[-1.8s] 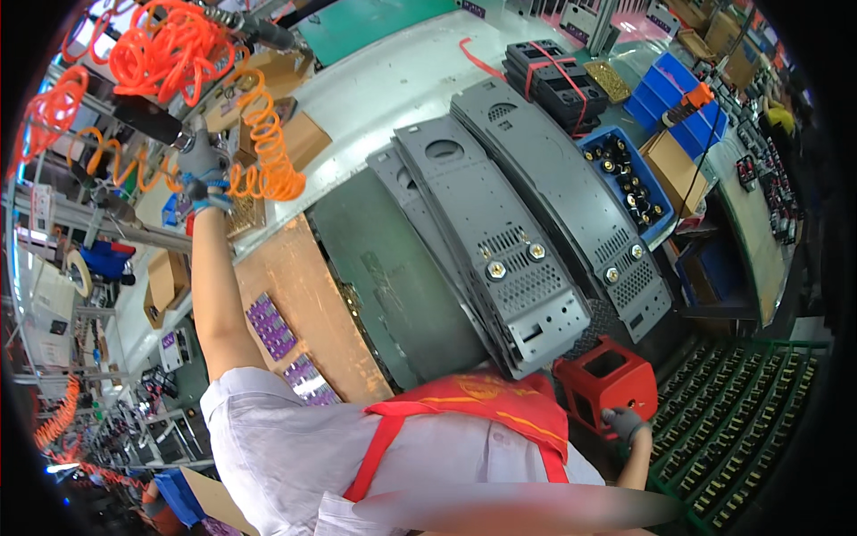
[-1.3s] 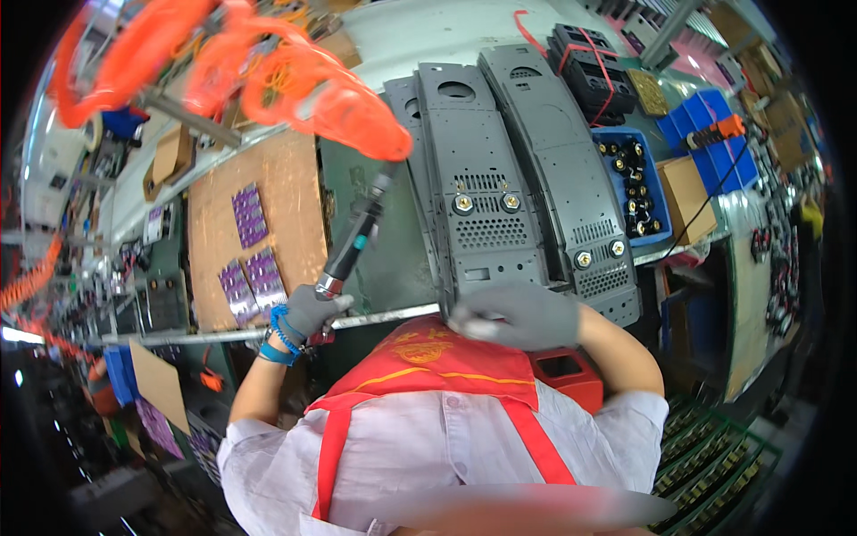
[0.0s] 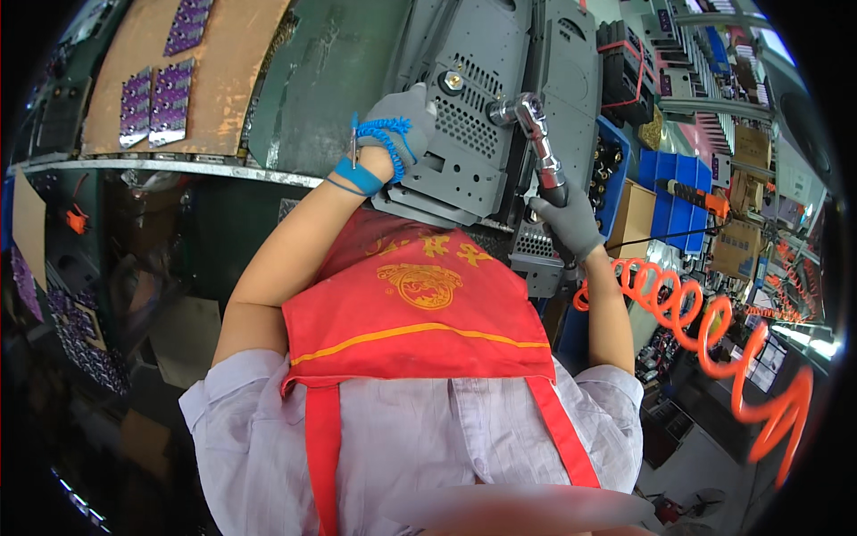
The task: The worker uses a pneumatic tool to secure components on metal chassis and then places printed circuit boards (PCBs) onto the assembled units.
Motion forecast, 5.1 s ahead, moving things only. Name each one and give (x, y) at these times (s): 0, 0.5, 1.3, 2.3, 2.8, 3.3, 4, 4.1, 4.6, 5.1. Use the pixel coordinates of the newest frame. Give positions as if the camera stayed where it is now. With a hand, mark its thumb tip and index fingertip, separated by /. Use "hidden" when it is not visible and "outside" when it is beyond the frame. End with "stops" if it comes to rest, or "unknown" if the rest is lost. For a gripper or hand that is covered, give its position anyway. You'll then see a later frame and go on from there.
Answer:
pneumatic ratchet wrench: (542, 150) (545, 156) (541, 163) (505, 122) (507, 127) (507, 129) (551, 131) (542, 135) (533, 138) (530, 141)
orange coiled air hose: (696, 322) (668, 326) (659, 325) (688, 270) (675, 291) (670, 293) (682, 304) (680, 303) (672, 315) (665, 314)
gray metal chassis panel: (479, 74) (479, 74) (479, 74) (479, 74) (479, 74) (475, 81) (315, 69) (306, 80) (312, 91) (312, 91)
left hand: (428, 101)/(419, 98) (435, 111)/(425, 99) (441, 112)/(427, 103) (422, 118)/(411, 106) (431, 118)/(419, 107) (431, 114)/(420, 108) (259, 132)/(255, 116) (253, 141)/(247, 128) (438, 95)/(419, 79) (426, 102)/(415, 97)
right hand: (536, 201)/(542, 192) (531, 203)/(539, 200) (523, 207)/(532, 206) (501, 174)/(510, 164) (499, 179)/(508, 173) (499, 179)/(510, 174) (535, 169)/(543, 174) (527, 174)/(535, 180) (517, 178)/(527, 181) (514, 180)/(525, 184)

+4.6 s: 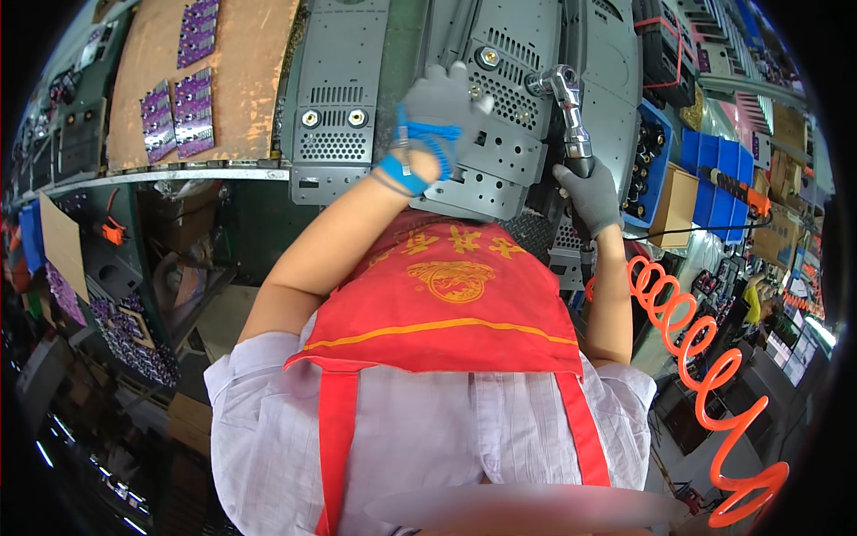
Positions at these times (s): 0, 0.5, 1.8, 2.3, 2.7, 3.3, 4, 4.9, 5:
pneumatic ratchet wrench: (574, 127) (571, 130) (539, 95) (538, 98) (540, 93) (573, 143) (564, 161) (554, 163) (553, 162)
orange coiled air hose: (699, 342) (691, 341) (716, 305) (713, 312) (716, 306) (688, 370) (669, 378) (659, 372) (659, 370)
gray metal chassis panel: (516, 56) (516, 56) (516, 56) (516, 56) (512, 48) (343, 41) (344, 62) stops
left hand: (472, 88)/(451, 70) (460, 93)/(449, 88) (456, 91)/(446, 87) (454, 97)/(446, 91) (454, 90)/(445, 86) (286, 101)/(283, 88) (454, 108)/(445, 81) (445, 119)/(432, 108) (445, 117)/(431, 110)
right hand: (558, 170)/(569, 172) (556, 172)/(567, 175) (531, 143)/(546, 141) (529, 143)/(546, 141) (536, 140)/(552, 137) (558, 187)/(567, 189) (549, 200)/(560, 196) (536, 202)/(549, 199) (537, 201)/(549, 197)

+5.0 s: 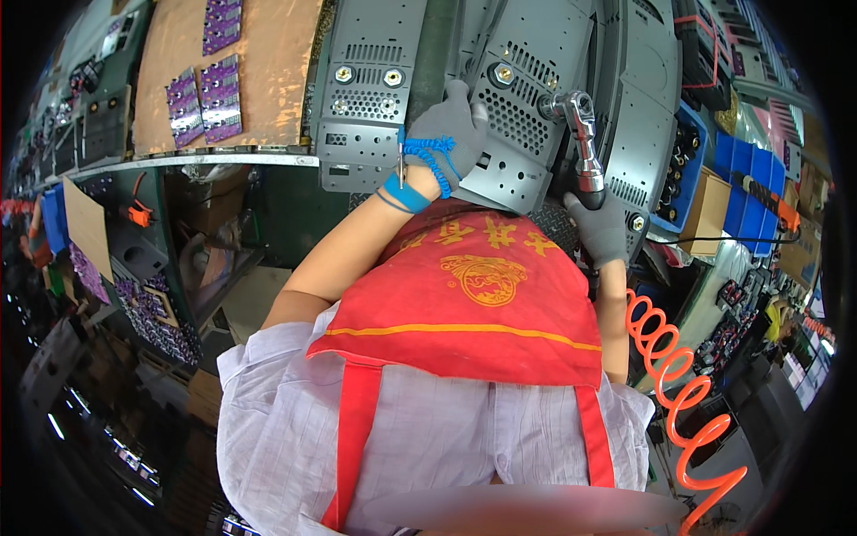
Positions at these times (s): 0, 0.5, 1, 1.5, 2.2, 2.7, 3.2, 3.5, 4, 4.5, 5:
pneumatic ratchet wrench: (587, 158) (587, 153) (553, 114) (551, 116) (566, 112) (598, 114) (589, 105) (579, 117) (579, 131) (560, 100) (548, 89)
orange coiled air hose: (678, 382) (687, 381) (712, 339) (703, 345) (716, 336) (701, 349) (695, 353) (684, 366) (673, 380) (703, 353) (714, 328)
gray metal chassis panel: (532, 67) (532, 67) (532, 67) (532, 67) (525, 57) (363, 81) stops
gray metal chassis panel: hidden hidden hidden hidden hidden (535, 31) (535, 31) (525, 43) (527, 50) (524, 49) (518, 41)
left hand: (477, 108)/(462, 100) (469, 103)/(457, 95) (468, 102)/(452, 99) (472, 100)/(455, 99) (461, 96)/(449, 94) (316, 148)/(312, 145) (481, 55)/(473, 34) (477, 61)/(467, 47) (479, 66)/(468, 54) stops
right hand: (569, 198)/(581, 194) (570, 197)/(582, 193) (547, 159)/(562, 151) (543, 163)/(558, 153) (560, 163)/(571, 154) (578, 153)/(588, 157) (573, 140)/(581, 141) (567, 153)/(576, 155) (564, 168)/(574, 167) (555, 142)/(570, 137) (543, 132)/(558, 128)

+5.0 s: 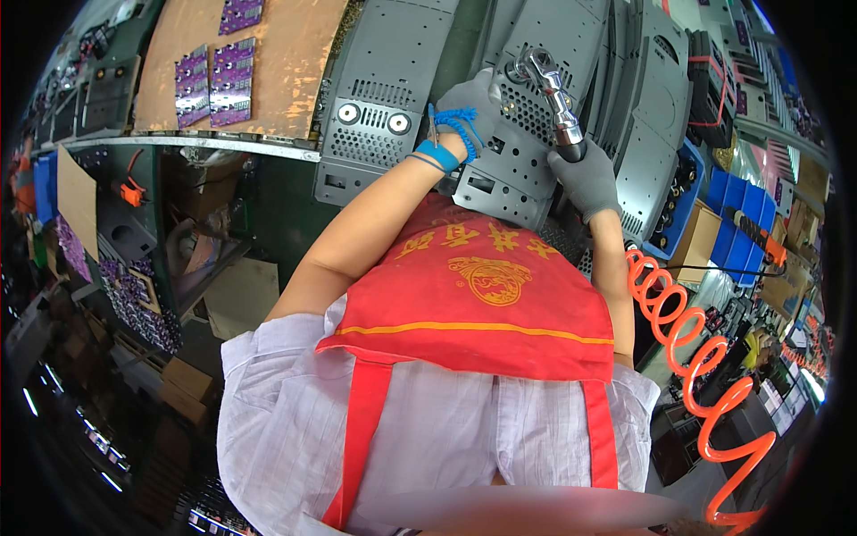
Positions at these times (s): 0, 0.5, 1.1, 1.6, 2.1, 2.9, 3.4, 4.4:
pneumatic ratchet wrench: (562, 114) (564, 116) (578, 118) (589, 167) (576, 173) (568, 176) (562, 158) (541, 142)
orange coiled air hose: (699, 351) (696, 349) (702, 357) (664, 389) (653, 398) (648, 400) (675, 377) (682, 350)
gray metal chassis panel: (541, 64) (543, 66) (549, 69) (382, 61) stops
left hand: (496, 85)/(487, 71) (496, 86)/(487, 75) (492, 80)/(488, 66) (323, 103)/(319, 91) (478, 109)/(465, 89) (475, 139)/(466, 113) (471, 129)/(465, 108) (474, 129)/(466, 110)
right hand: (553, 155)/(567, 152) (554, 155)/(567, 152) (561, 164)/(570, 162) (570, 208)/(578, 209) (562, 210)/(575, 207) (556, 210)/(569, 211) (552, 197)/(564, 191) (539, 181)/(553, 173)

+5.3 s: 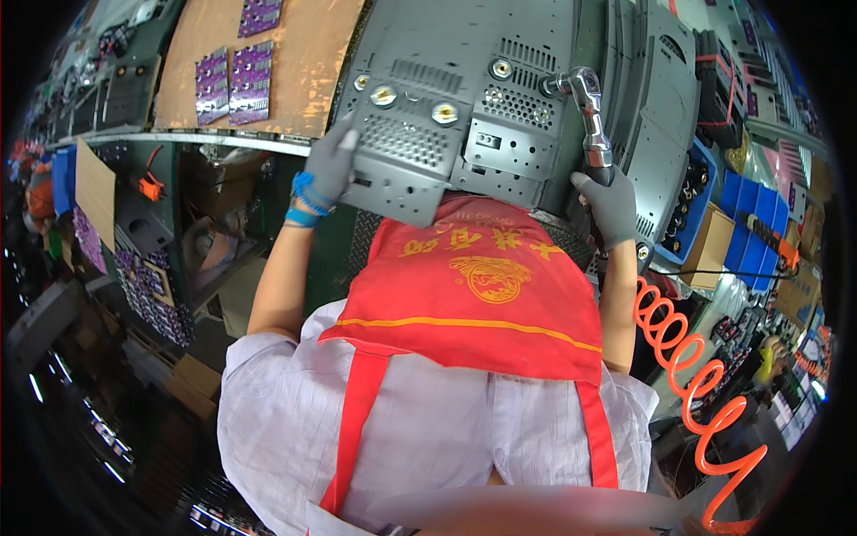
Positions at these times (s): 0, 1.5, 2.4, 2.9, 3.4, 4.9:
pneumatic ratchet wrench: (595, 134) (573, 141) (541, 106) (543, 109) (543, 108) (571, 158)
orange coiled air hose: (690, 364) (675, 370) (694, 329) (694, 332) (690, 337) (655, 381)
gray metal chassis panel: (422, 78) (380, 120) stops
gray metal chassis panel: (529, 60) (527, 63) (526, 57) (529, 54) (527, 52) (404, 54)
left hand: (357, 132)/(358, 117) (478, 89)/(470, 74) (477, 88)/(470, 72) (480, 90)/(472, 79) (480, 92)/(473, 79) (333, 107)/(324, 109)
right hand: (577, 177)/(587, 180) (559, 171)/(571, 173) (540, 143)/(553, 139) (540, 143)/(552, 141) (542, 143)/(554, 142) (552, 192)/(562, 192)

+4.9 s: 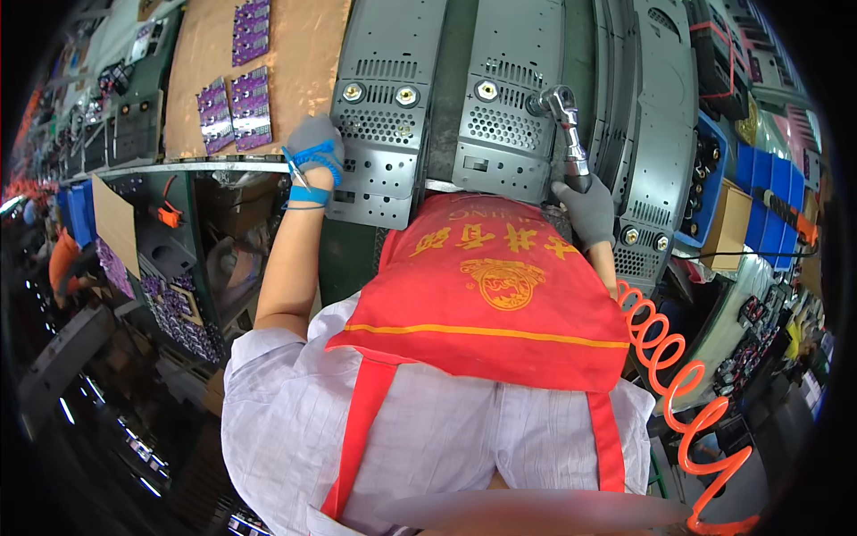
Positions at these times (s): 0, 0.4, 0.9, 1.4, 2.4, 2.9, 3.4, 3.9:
pneumatic ratchet wrench: (573, 147) (561, 149) (566, 151) (567, 148) (536, 125) (536, 126) (562, 104) (582, 112)
orange coiled air hose: (676, 373) (669, 379) (670, 379) (670, 379) (694, 348) (697, 344) (709, 352) (700, 349)
gray metal chassis panel: (386, 67) (390, 20) (390, 20) (390, 20) (390, 20) (390, 20) (390, 20) hidden
gray metal chassis panel: (514, 74) (509, 73) (516, 77) (516, 73) (520, 70) (520, 72) (524, 54) (392, 9)
left hand: (329, 126)/(322, 128) (471, 115)/(453, 91) (470, 115)/(460, 110) (471, 117)/(461, 95) (476, 114)/(467, 99) (475, 115)/(466, 100) (464, 97)/(456, 77) (340, 50)/(335, 48)
right hand: (557, 185)/(568, 183) (553, 182)/(567, 180) (556, 185)/(568, 182) (559, 184)/(572, 183) (537, 161)/(551, 156) (539, 160)/(553, 154) (554, 154)/(565, 149) (568, 146)/(578, 153)

